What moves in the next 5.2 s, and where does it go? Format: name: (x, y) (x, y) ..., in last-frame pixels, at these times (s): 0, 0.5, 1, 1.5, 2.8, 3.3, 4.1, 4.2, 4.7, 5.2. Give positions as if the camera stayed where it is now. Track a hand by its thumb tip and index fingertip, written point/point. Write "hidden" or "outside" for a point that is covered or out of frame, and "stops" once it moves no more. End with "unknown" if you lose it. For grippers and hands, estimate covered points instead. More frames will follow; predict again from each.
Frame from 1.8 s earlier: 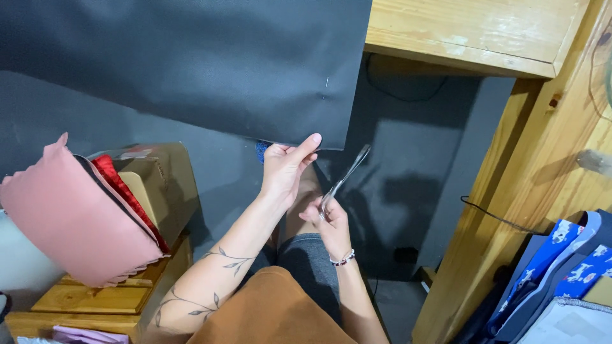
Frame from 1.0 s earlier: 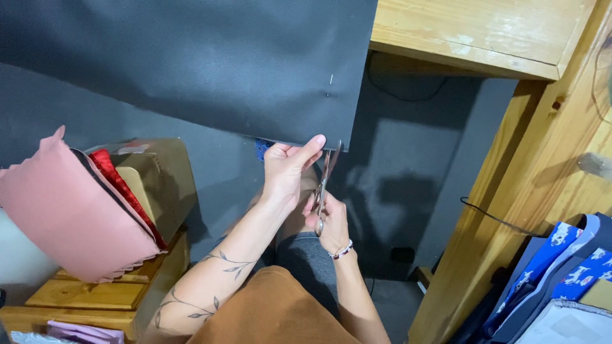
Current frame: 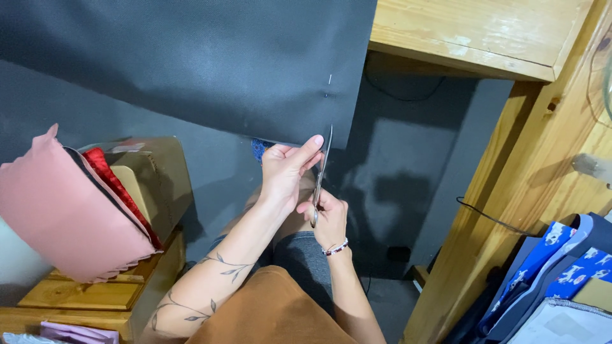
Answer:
metal scissors: (321, 175) (326, 159) (326, 155) (332, 138) (338, 111) (337, 111) (341, 98) (341, 99) (349, 86) (355, 72)
large black faux leather sheet: (210, 54) (211, 54) (211, 54) (211, 53) (206, 42) (204, 39) (206, 41) (207, 41) (211, 35) (213, 31)
left hand: (319, 142)/(311, 139) (316, 143)/(309, 147) (316, 144)/(310, 148) (317, 148)/(312, 148) (322, 147)/(320, 136) (321, 145)/(317, 128) (325, 149)/(318, 128) (324, 150)/(319, 130) (330, 153)/(324, 131) (329, 160)/(323, 141)
right hand: (294, 204)/(305, 212) (297, 192)/(308, 199) (300, 183)/(307, 194) (305, 167)/(314, 181) (312, 141)/(318, 158) (310, 140)/(314, 156) (312, 127)/(323, 149) (312, 128)/(324, 149) (319, 117)/(334, 141) (322, 103)/(340, 130)

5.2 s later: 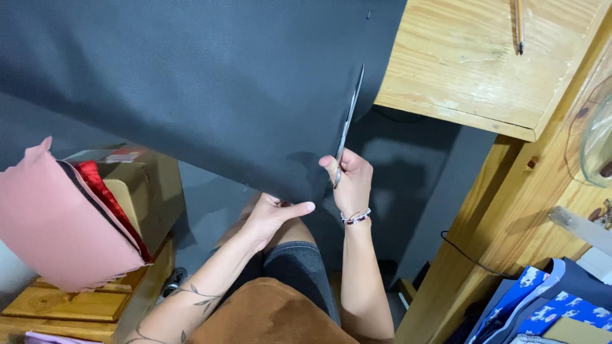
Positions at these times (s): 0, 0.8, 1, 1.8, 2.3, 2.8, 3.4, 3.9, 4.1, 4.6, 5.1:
metal scissors: (347, 124) (352, 110) (358, 96) (360, 101) (360, 103) (359, 88) (363, 75) (369, 61) (369, 53) (378, 26) outside
large black faux leather sheet: (212, 84) (208, 80) (209, 81) (202, 24) (197, 2) outside outside stops
left hand: (319, 206)/(314, 186) (315, 209)/(312, 189) (316, 212)/(312, 191) (344, 153)/(347, 144) (342, 114)/(365, 84) (318, 111)/(361, 87) (317, 107)/(364, 87) (319, 107)/(361, 90) (322, 107)/(360, 91) (341, 109)/(372, 80) (326, 106)/(372, 84)
right hand: (315, 152)/(331, 176) (320, 137)/(336, 163) (328, 124)/(344, 153) (333, 127)/(336, 154) (337, 130)/(341, 162) (329, 111)/(335, 145) (334, 100)/(339, 134) (339, 86)/(341, 120) (343, 80)/(339, 106) (352, 55)/(349, 86) (359, 21)/(359, 64)

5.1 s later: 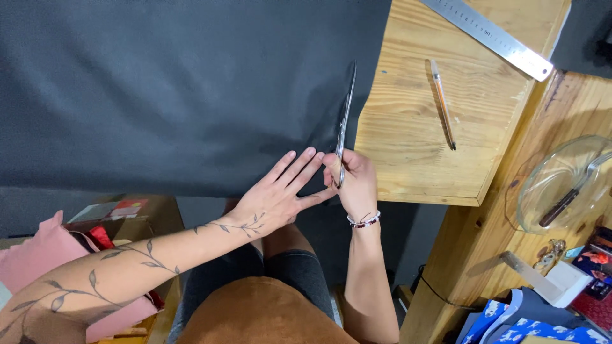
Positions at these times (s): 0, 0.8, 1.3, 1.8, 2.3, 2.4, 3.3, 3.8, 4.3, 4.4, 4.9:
metal scissors: (344, 124) (347, 102) (351, 88) (358, 68) (361, 56) (362, 53) (371, 10) (368, 12) outside outside outside
left hand: (304, 204)/(338, 190) (301, 205)/(340, 187) (295, 218)/(342, 188) (309, 195)/(343, 185) (348, 51)/outside (355, 2)/outside outside stops
right hand: (322, 148)/(326, 177) (323, 125)/(329, 154) (334, 121)/(326, 127) (334, 100)/(336, 118) (339, 86)/(344, 109) (339, 85)/(342, 103) (346, 45)/(353, 76) (341, 48)/(347, 74) (349, 19)/(357, 55) (347, 22)/(358, 54) outside/(366, 30)

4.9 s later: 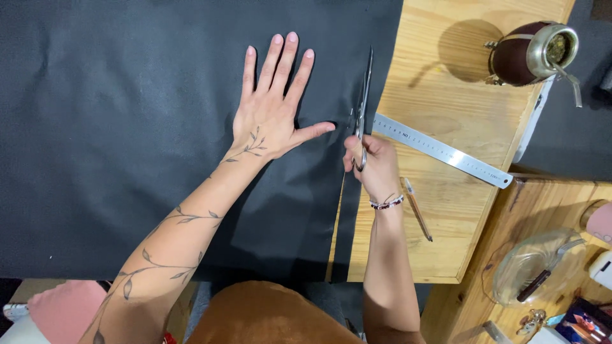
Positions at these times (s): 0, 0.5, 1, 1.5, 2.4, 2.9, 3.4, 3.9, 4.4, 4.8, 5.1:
metal scissors: (362, 111) (363, 103) (366, 87) (370, 64) (374, 47) (376, 31) (378, 25) (381, 3) (380, 4) (383, 14) (377, 93)
large black faux leather sheet: (187, 140) (187, 140) (187, 140) (187, 140) (187, 140) (187, 140) (187, 140) (187, 140) (187, 140) (187, 140) (168, 125)
left hand: (337, 126)/(311, 50) (337, 128)/(310, 49) (336, 129)/(311, 50) (336, 129)/(311, 50) (336, 129)/(311, 51) (336, 129)/(311, 51) (336, 128)/(311, 51) (337, 130)/(311, 52) (336, 131)/(311, 52) (333, 125)/(309, 51) (277, 90)/(235, 29)
right hand: (345, 134)/(349, 166) (342, 131)/(350, 158) (345, 115)/(351, 143) (350, 89)/(352, 128) (359, 68)/(354, 109) (355, 52)/(354, 99) (361, 45)/(357, 95) (363, 23)/(361, 75) (359, 24)/(358, 74) (355, 43)/(362, 89) (359, 128)/(351, 151)

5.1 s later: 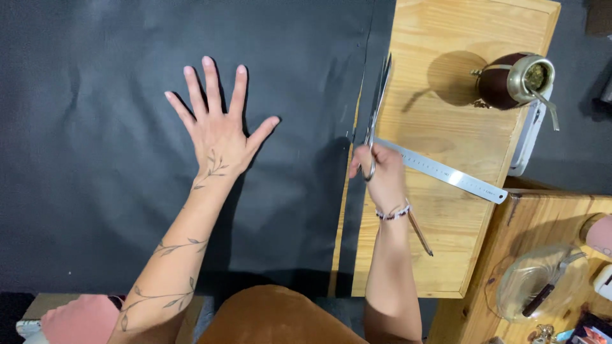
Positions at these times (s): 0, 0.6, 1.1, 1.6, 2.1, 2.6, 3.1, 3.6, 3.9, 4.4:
metal scissors: (374, 119) (353, 189) (356, 191) (361, 164) (360, 156) (366, 147) (371, 131) (381, 108) stops
large black faux leather sheet: (182, 146) (184, 167) (191, 170) (196, 136) stops
left hand: (283, 119)/(246, 68) (268, 207)/(240, 164) (262, 227)/(238, 186) (326, 280)/(337, 263) (297, 303)/(342, 269) (300, 299)/(343, 270) (309, 296)/(343, 270) (316, 279)/(344, 270) (317, 275)/(344, 269) (317, 273)/(343, 271)
right hand: (358, 151)/(352, 172) (336, 213)/(332, 229) (342, 211)/(339, 235) (338, 182)/(337, 208) (337, 179)/(338, 203) (342, 174)/(342, 189) (348, 155)/(348, 179) (358, 132)/(355, 163) (357, 130)/(359, 160) (356, 125)/(364, 158)

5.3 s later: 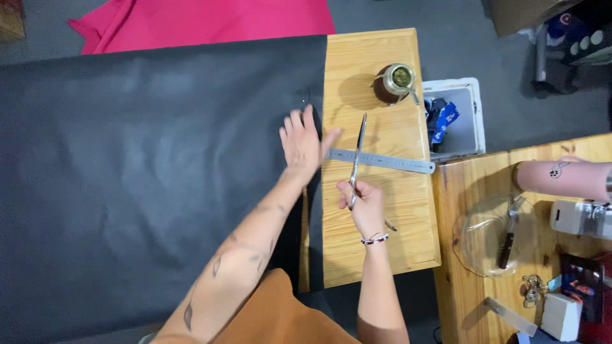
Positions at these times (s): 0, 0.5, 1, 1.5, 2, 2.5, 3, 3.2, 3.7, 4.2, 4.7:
metal scissors: (357, 161) (331, 148) (304, 92) (312, 91) (332, 113) stops
large black faux leather sheet: (158, 186) (146, 183) (148, 169) (176, 166) stops
narrow black faux leather strip: hidden (287, 173) (268, 152) (270, 153) (280, 170) (260, 132) (405, 183) (386, 173) (438, 160) (465, 113) hidden
left hand: (339, 135)/(309, 107) (289, 81)/(293, 85) (275, 71)/(278, 78) (271, 81)/(276, 86) (291, 106)/(278, 77) (161, 20)/outside (382, 210)/(378, 213) (382, 195)/(374, 196) (389, 187)/(388, 172) unknown
right hand: (337, 179)/(340, 201) (328, 160)/(319, 179) (323, 102)/(295, 133) (304, 108)/(306, 132) (332, 139)/(342, 128) (341, 236)/(334, 227) (486, 146)/(484, 140) (432, 174)/(460, 161) (463, 150)/(471, 140) (495, 112)/(519, 125) (343, 205)/(340, 201)

